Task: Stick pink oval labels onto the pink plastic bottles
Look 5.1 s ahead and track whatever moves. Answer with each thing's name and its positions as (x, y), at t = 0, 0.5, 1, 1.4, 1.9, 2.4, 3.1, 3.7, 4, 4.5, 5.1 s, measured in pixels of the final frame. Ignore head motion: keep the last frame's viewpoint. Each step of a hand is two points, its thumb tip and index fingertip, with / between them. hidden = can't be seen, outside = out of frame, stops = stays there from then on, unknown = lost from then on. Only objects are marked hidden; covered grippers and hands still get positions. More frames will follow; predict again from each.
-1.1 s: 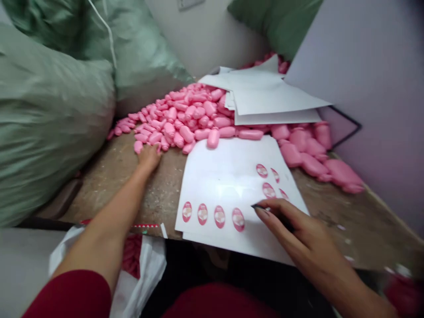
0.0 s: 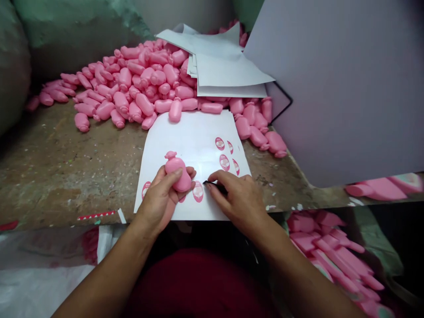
black pen-like tool: (216, 185) (215, 186) (214, 185) (215, 186) (218, 186) hidden hidden (232, 186) (231, 184) (221, 184) (213, 183)
pink plastic bottle: (178, 173) (178, 173) (179, 174) (172, 171) (173, 172) (174, 172) (195, 189) (196, 189) (197, 187) (148, 204) hidden
pink oval label: (198, 191) (198, 191) (198, 191) (198, 191) (198, 191) (209, 183) (199, 196) (200, 194) (200, 191) (150, 207) hidden
left hand: (182, 166)/(180, 163) (182, 166)/(180, 162) (182, 166)/(180, 163) (175, 164)/(175, 159) (178, 165)/(176, 159) (180, 165)/(178, 160) (179, 164)/(204, 168) (195, 173)/(206, 168) (213, 201)/(207, 167) (151, 213)/(158, 191) (116, 126)/(119, 118)
right hand: (210, 183)/(208, 184) (210, 183)/(209, 186) (207, 182)/(207, 185) (205, 183)/(209, 186) (208, 182)/(215, 185) (210, 176)/(223, 185) (204, 184)/(214, 193) (204, 182)/(216, 190) (205, 178)/(214, 186) (219, 172)/(226, 178) (199, 182)/(201, 185)

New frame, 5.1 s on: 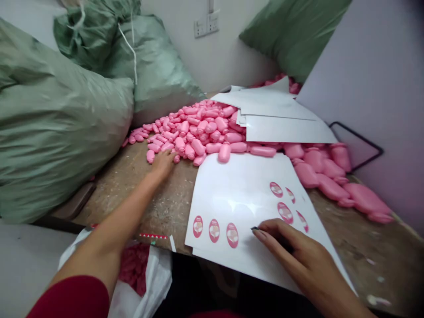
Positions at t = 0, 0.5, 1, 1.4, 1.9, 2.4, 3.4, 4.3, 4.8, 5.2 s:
black pen-like tool: (272, 234) (283, 235) (275, 236) (276, 237) (272, 238) (269, 235) (296, 240) (288, 241) (278, 235) (284, 223)
pink plastic bottle: (176, 156) (172, 158) (188, 174) (215, 199) (227, 212) (227, 213) (243, 230) (249, 239) (252, 239) (211, 244)
pink oval label: (232, 235) (232, 235) (232, 235) (232, 235) (232, 235) (232, 235) (261, 245) (252, 246) (255, 243) (209, 248)
right hand: (254, 229)/(255, 232) (266, 227)/(269, 234) (264, 232)/(261, 232) (264, 232)/(262, 233) (262, 231)/(264, 236) (259, 229)/(261, 236) (264, 232)/(280, 246) (256, 231)/(269, 246) (254, 230)/(267, 225) (270, 222)/(276, 226)

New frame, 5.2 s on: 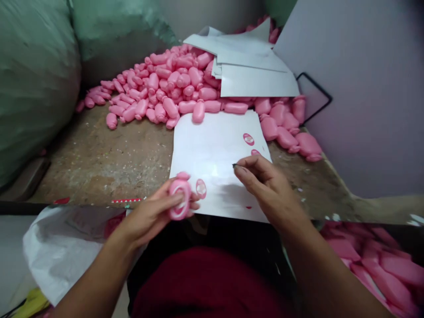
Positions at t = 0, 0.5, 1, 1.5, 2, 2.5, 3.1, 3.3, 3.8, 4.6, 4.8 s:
black pen-like tool: (245, 169) (224, 174) (225, 187) (226, 185) (223, 186) (223, 187) (242, 178) (241, 180) (239, 180) (230, 182) (238, 175)
pink plastic bottle: (152, 116) (152, 116) (153, 122) (189, 162) (190, 163) (186, 163) (199, 175) (206, 182) (206, 183) (207, 187) (179, 198)
pink oval label: (201, 188) (201, 188) (201, 188) (201, 188) (201, 188) (201, 188) (211, 186) (210, 188) (209, 188) (210, 191) (179, 202)
left hand: (180, 198)/(182, 183) (141, 133)/(145, 125) (156, 123)/(156, 121) (193, 155)/(193, 155) (192, 156)/(193, 156) (186, 152)/(189, 151) (197, 156)/(204, 158) (196, 157)/(215, 163) (193, 158)/(215, 164) (225, 208)/(215, 167) (180, 229)/(182, 183)
right hand: (234, 170)/(239, 173) (215, 176)/(216, 181) (216, 182)/(214, 186) (218, 181)/(217, 184) (214, 182)/(215, 187) (214, 182)/(217, 186) (217, 176)/(230, 186) (214, 177)/(227, 188) (212, 178)/(224, 187) (212, 180)/(226, 177) (217, 176)/(229, 174)

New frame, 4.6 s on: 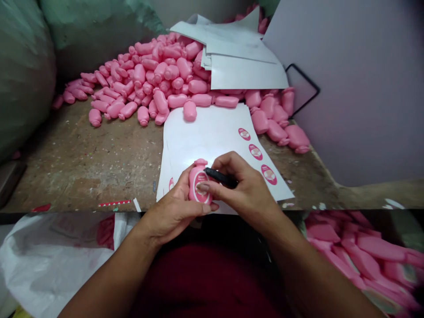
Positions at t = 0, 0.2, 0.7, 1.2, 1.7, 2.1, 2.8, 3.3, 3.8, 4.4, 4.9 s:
black pen-like tool: (222, 178) (230, 170) (220, 164) (209, 191) (210, 186) (209, 186) (206, 186) (209, 185) (207, 186) (211, 188) (227, 176)
pink plastic bottle: (199, 184) (170, 198) hidden hidden hidden hidden hidden hidden hidden hidden hidden
pink plastic bottle: (143, 116) (143, 116) (143, 116) (141, 113) (176, 157) (178, 158) (179, 159) (181, 159) (180, 159) (176, 158) (177, 162)
pink oval label: (202, 188) (170, 202) hidden hidden hidden hidden hidden hidden hidden hidden hidden
pink oval label: (172, 184) (172, 184) (172, 184) (172, 184) (172, 184) (172, 184) (172, 184) (172, 184) (172, 184) (172, 184) (199, 184)
left hand: (217, 206)/(207, 163) (171, 231)/(173, 181) (112, 144)/(117, 135) (147, 115)/(142, 108) (179, 151)/(177, 149) (179, 152)/(178, 149) (180, 153)/(180, 146) (180, 153)/(179, 143) (179, 153)/(179, 147) (177, 152)/(177, 151) (184, 157)/(182, 154)
right hand: (204, 176)/(218, 172) (209, 172)/(221, 169) (212, 167)/(214, 169) (204, 186)/(201, 189) (202, 183)/(202, 186) (202, 183)/(204, 188) (198, 183)/(200, 187) (200, 183)/(203, 186) (198, 184)/(199, 187) (203, 185)/(205, 187) (201, 175)/(219, 184)

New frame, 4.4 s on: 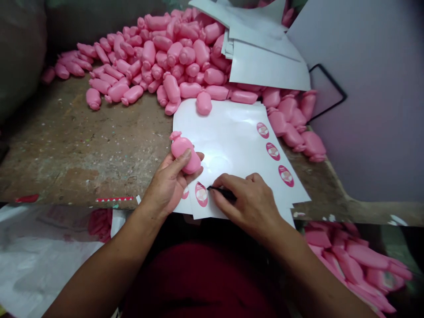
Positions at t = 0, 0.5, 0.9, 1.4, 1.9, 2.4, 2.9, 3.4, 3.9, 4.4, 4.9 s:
black pen-like tool: (223, 192) (253, 184) (259, 188) (258, 188) (258, 189) (258, 187) (255, 185) (246, 180) (270, 175) (219, 187) (286, 181)
white label backing sheet: (229, 158) (229, 158) (229, 158) (229, 158) (229, 158) (229, 158) (229, 158) (229, 158) (229, 158) (229, 158) (206, 164)
pink plastic bottle: (185, 155) (189, 160) (219, 188) (222, 190) (219, 188) (222, 189) (220, 188) (224, 191) (120, 220) hidden hidden
pink oval label: (201, 194) (222, 191) (222, 196) (221, 195) (221, 197) (221, 195) (223, 194) (226, 196) (118, 226) hidden hidden
left hand: (191, 149)/(191, 147) (200, 156)/(197, 152) (203, 156)/(227, 166) (201, 155)/(232, 169) (203, 156)/(227, 166) (209, 158)/(227, 168) (234, 185)/(231, 175) (245, 219)/(232, 175) (130, 214)/(138, 202) (182, 177)/(186, 165) (176, 198)/(184, 177)
right hand: (214, 188)/(215, 190) (223, 180)/(239, 191) (226, 183)/(243, 197) (224, 185)/(241, 198) (223, 185)/(239, 198) (225, 184)/(241, 197) (226, 180)/(239, 194) (224, 180)/(236, 176) (248, 173)/(252, 175) (200, 193)/(204, 190) (271, 179)/(264, 181)

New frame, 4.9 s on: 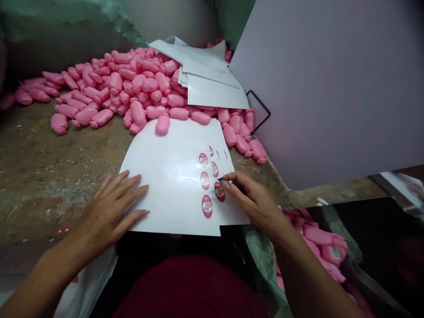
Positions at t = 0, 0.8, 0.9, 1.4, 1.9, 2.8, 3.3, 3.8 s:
black pen-like tool: (232, 183) (228, 190) (227, 190) (228, 190) (228, 189) (237, 187) (242, 186) (240, 190)
left hand: (145, 213)/(153, 191) (212, 209)/(211, 186) (211, 209)/(211, 187) (211, 210)/(215, 193) (211, 210)/(210, 183) (147, 142)/(145, 129) (113, 120)/(105, 114) unknown

